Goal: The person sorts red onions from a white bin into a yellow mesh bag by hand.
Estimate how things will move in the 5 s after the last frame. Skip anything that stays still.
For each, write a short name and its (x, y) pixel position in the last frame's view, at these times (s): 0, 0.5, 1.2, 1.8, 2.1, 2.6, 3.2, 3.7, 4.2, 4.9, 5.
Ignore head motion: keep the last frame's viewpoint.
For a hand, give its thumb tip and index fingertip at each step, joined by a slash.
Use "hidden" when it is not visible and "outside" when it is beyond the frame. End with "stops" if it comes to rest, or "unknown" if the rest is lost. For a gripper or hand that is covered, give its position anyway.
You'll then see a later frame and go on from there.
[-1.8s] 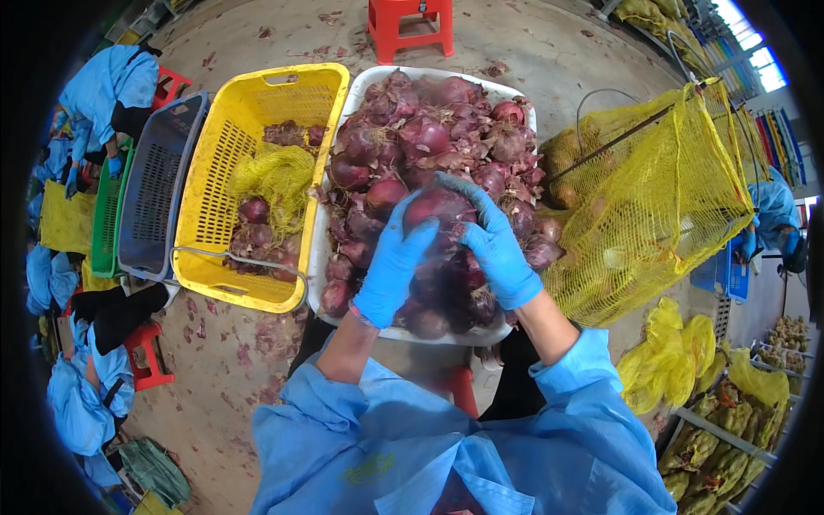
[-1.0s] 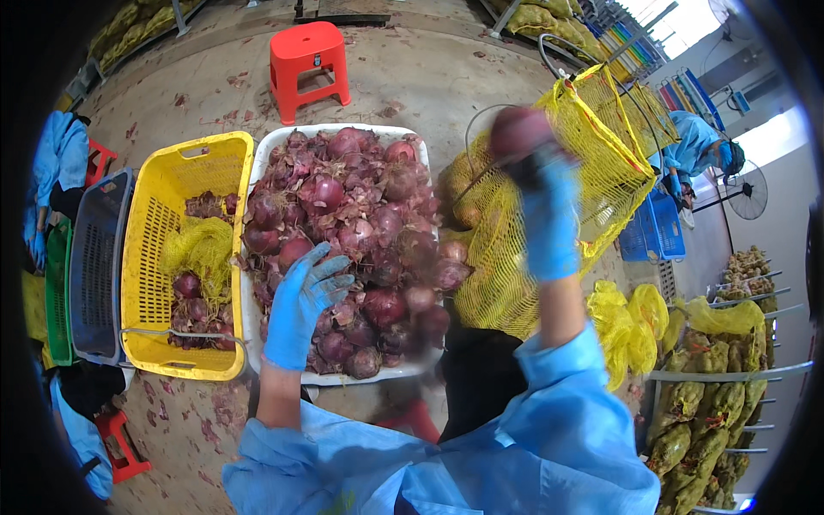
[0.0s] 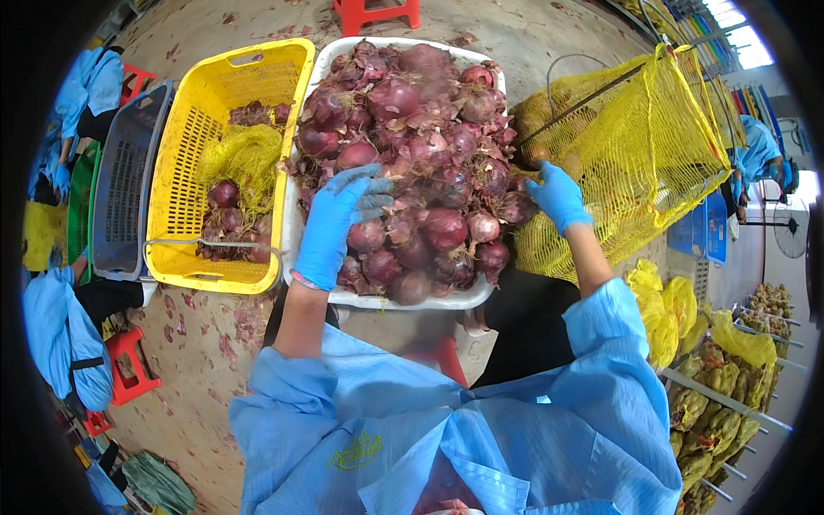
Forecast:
red onion: (523, 184) (523, 185) (522, 186) (568, 210) (544, 229) (522, 216) (501, 222) (516, 252) (651, 231) hidden hidden
red onion: (515, 209) (515, 209) (504, 199) (489, 187) (468, 260) (441, 237) (424, 235) (503, 206) (636, 163) hidden hidden
left hand: (364, 178)/(375, 168) (390, 188)/(399, 178) (511, 218)/(514, 200) (469, 190)/(482, 174) (460, 223)/(475, 209) (462, 237)/(443, 189) (408, 200)/(421, 192) (525, 180)/(511, 150) (678, 142)/(677, 115) (646, 209)/(647, 201) (642, 203)/(649, 190)
right hand: (526, 179)/(538, 160) (506, 189)/(514, 175) (514, 159)/(510, 162) (574, 177)/(549, 156) (513, 215)/(529, 152) (501, 227)/(485, 172) (493, 203)/(469, 175) (505, 218)/(465, 192) (640, 199)/(611, 167) (677, 168)/(661, 151) (683, 174)/(670, 161)

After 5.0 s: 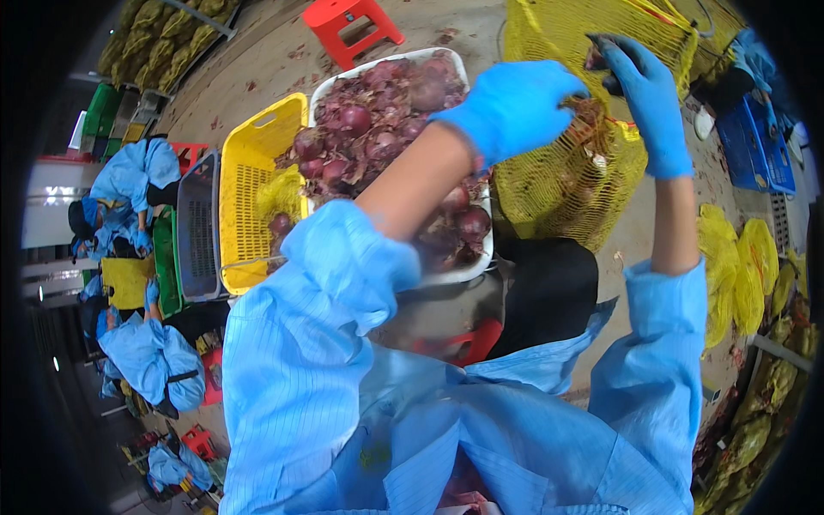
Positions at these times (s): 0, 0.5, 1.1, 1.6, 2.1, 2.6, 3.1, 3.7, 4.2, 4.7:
red onion: hidden (456, 194) (455, 159) hidden hidden hidden hidden hidden hidden hidden
red onion: (453, 200) (432, 202) (437, 190) (407, 196) (426, 187) (508, 92) hidden hidden hidden hidden
red onion: (472, 223) (472, 223) (472, 223) (472, 223) (472, 223) (472, 223) (472, 223) (487, 173) hidden hidden
red onion: hidden hidden hidden hidden hidden hidden hidden (442, 191) (443, 205) (384, 205)
left hand: (561, 109)/(572, 93) (416, 233)/(401, 204) (447, 209)/(410, 187) (368, 201)/(394, 185) (384, 203)/(404, 192) (409, 208)/(407, 191) (454, 234)/(446, 193) (450, 208)/(433, 178) (462, 214)/(444, 189) (380, 189)/(409, 177)
right hand: (603, 53)/(588, 49) (457, 197)/(461, 184) (459, 136)/(442, 139) (573, 58)/(588, 36) (410, 202)/(407, 167) (497, 95)/(508, 75) (502, 192)/(483, 171) (485, 187)/(488, 161) (507, 176)/(517, 159) (473, 239)/(456, 212)

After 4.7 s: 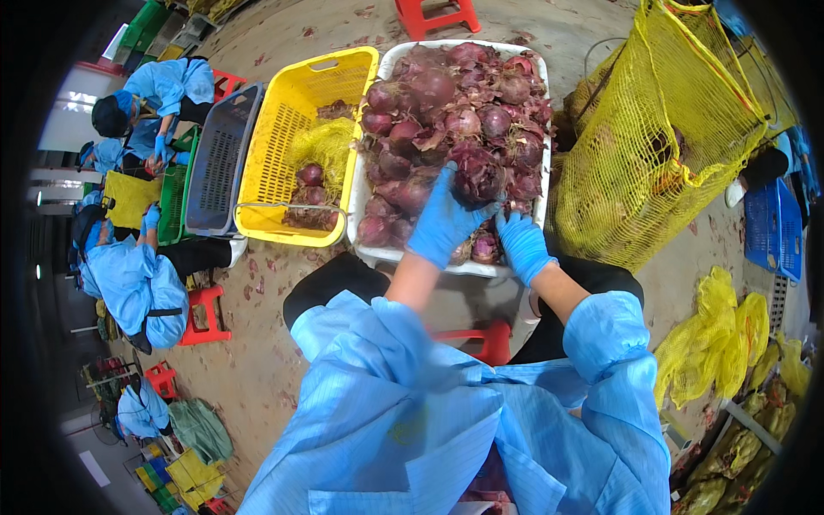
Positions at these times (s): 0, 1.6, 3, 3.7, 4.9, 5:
red onion: (476, 180) (312, 160) (310, 178) stops
red onion: (523, 149) (515, 156) (489, 190) (482, 183) (457, 193) (456, 193)
left hand: (451, 164)/(478, 161) (330, 174)/(338, 166) (494, 222)/(483, 162) (489, 206)/(467, 148) (454, 193)/(444, 158) (450, 191)/(442, 160)
right hand: (512, 239)/(503, 209) (522, 147)/(542, 122) (492, 186)/(491, 166) (486, 184)/(487, 158) (476, 183)/(466, 166) (476, 182)/(466, 165)

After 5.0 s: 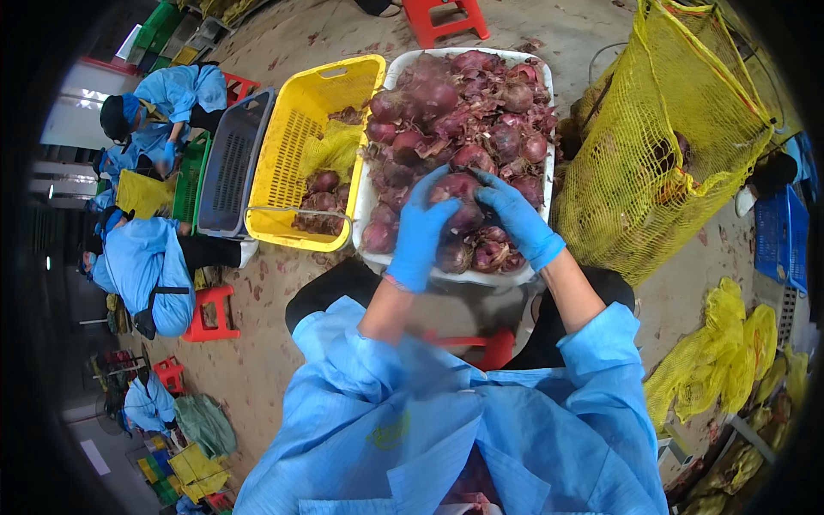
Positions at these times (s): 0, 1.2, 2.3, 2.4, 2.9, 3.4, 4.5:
left hand: (451, 200)/(445, 169) (449, 208)/(440, 171) (444, 233)/(441, 221) (448, 225)/(446, 213) (435, 195)/(452, 178) (426, 195)/(446, 182) (478, 214)/(444, 155)
right hand: (477, 191)/(469, 174) (458, 198)/(455, 176) (462, 172)/(477, 149) (466, 176)/(484, 150) (471, 198)/(464, 174) (491, 154)/(510, 118) (483, 172)/(465, 160)

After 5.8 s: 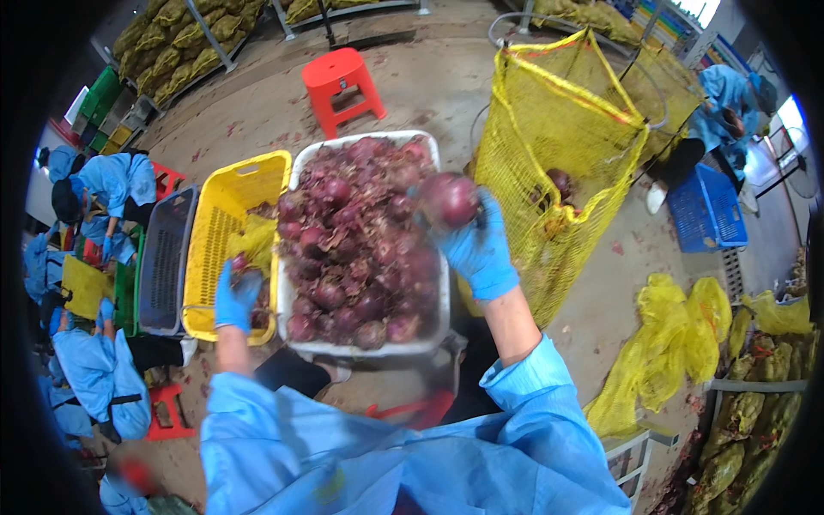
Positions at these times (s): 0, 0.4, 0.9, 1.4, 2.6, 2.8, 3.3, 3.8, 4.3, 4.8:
red onion: (448, 201) (584, 71) hidden hidden hidden hidden hidden hidden hidden hidden
brownish red onion: (369, 335) (369, 335) (361, 332) (352, 330) hidden hidden hidden hidden hidden hidden
red onion: hidden hidden hidden (368, 293) (369, 304) (368, 304) (368, 295) (579, 155) hidden hidden
left hand: (228, 268)/(234, 267) (275, 285)/(278, 278) (377, 340)/(363, 317) (358, 335)/(347, 320) (376, 314)/(362, 277) (377, 313)/(364, 276) (347, 286)/(361, 273) (244, 271)/(237, 264) (305, 319)/(295, 301) (364, 322)/(338, 310)
right hand: (482, 187)/(446, 177) (585, 62)/(565, 58) (368, 316)/(374, 282) (368, 289)/(374, 279) (369, 290)/(360, 288) (369, 292)/(360, 292) (370, 282)/(362, 276) (587, 146)/(576, 141) (398, 318)/(404, 296) (392, 305)/(393, 301)

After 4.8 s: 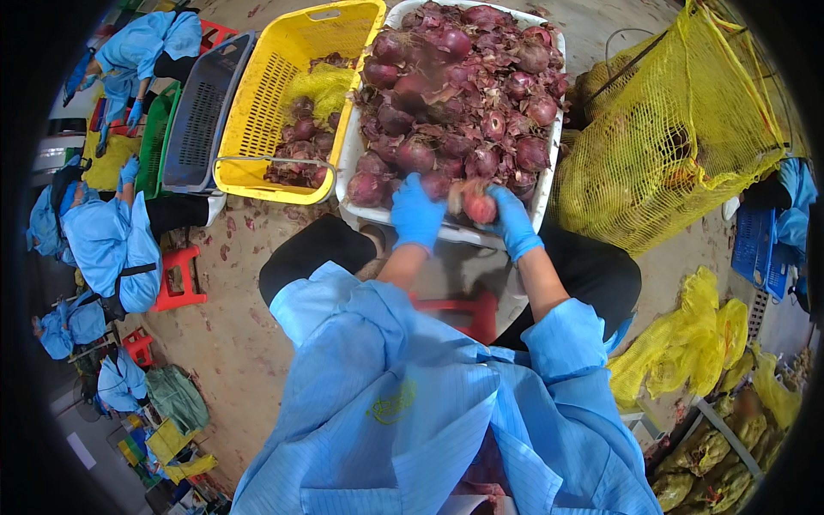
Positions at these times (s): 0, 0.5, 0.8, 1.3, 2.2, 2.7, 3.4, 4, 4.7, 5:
pale red onion: (476, 203) (476, 173) (310, 86) (308, 120) hidden hidden hidden hidden hidden hidden
red onion: (435, 187) (441, 196) (440, 193) (454, 198) (475, 181) (490, 169) (467, 180) (724, 59) hidden hidden
left hand: (445, 200)/(418, 179) (452, 204)/(429, 189) (409, 181)/(426, 172) (435, 175)/(464, 182) (477, 207)/(468, 159) (489, 207)/(476, 142) (472, 202)/(455, 154) (367, 178)/(356, 154) (390, 185)/(375, 159) (400, 159)/(417, 155)
right hand: (486, 189)/(483, 186) (493, 157)/(477, 148) (412, 92)/(425, 66) (456, 180)/(449, 155) (482, 178)/(480, 157) (508, 180)/(506, 139) (465, 183)/(472, 155) (747, 75)/(735, 57) (500, 184)/(504, 180) (454, 199)/(464, 156)

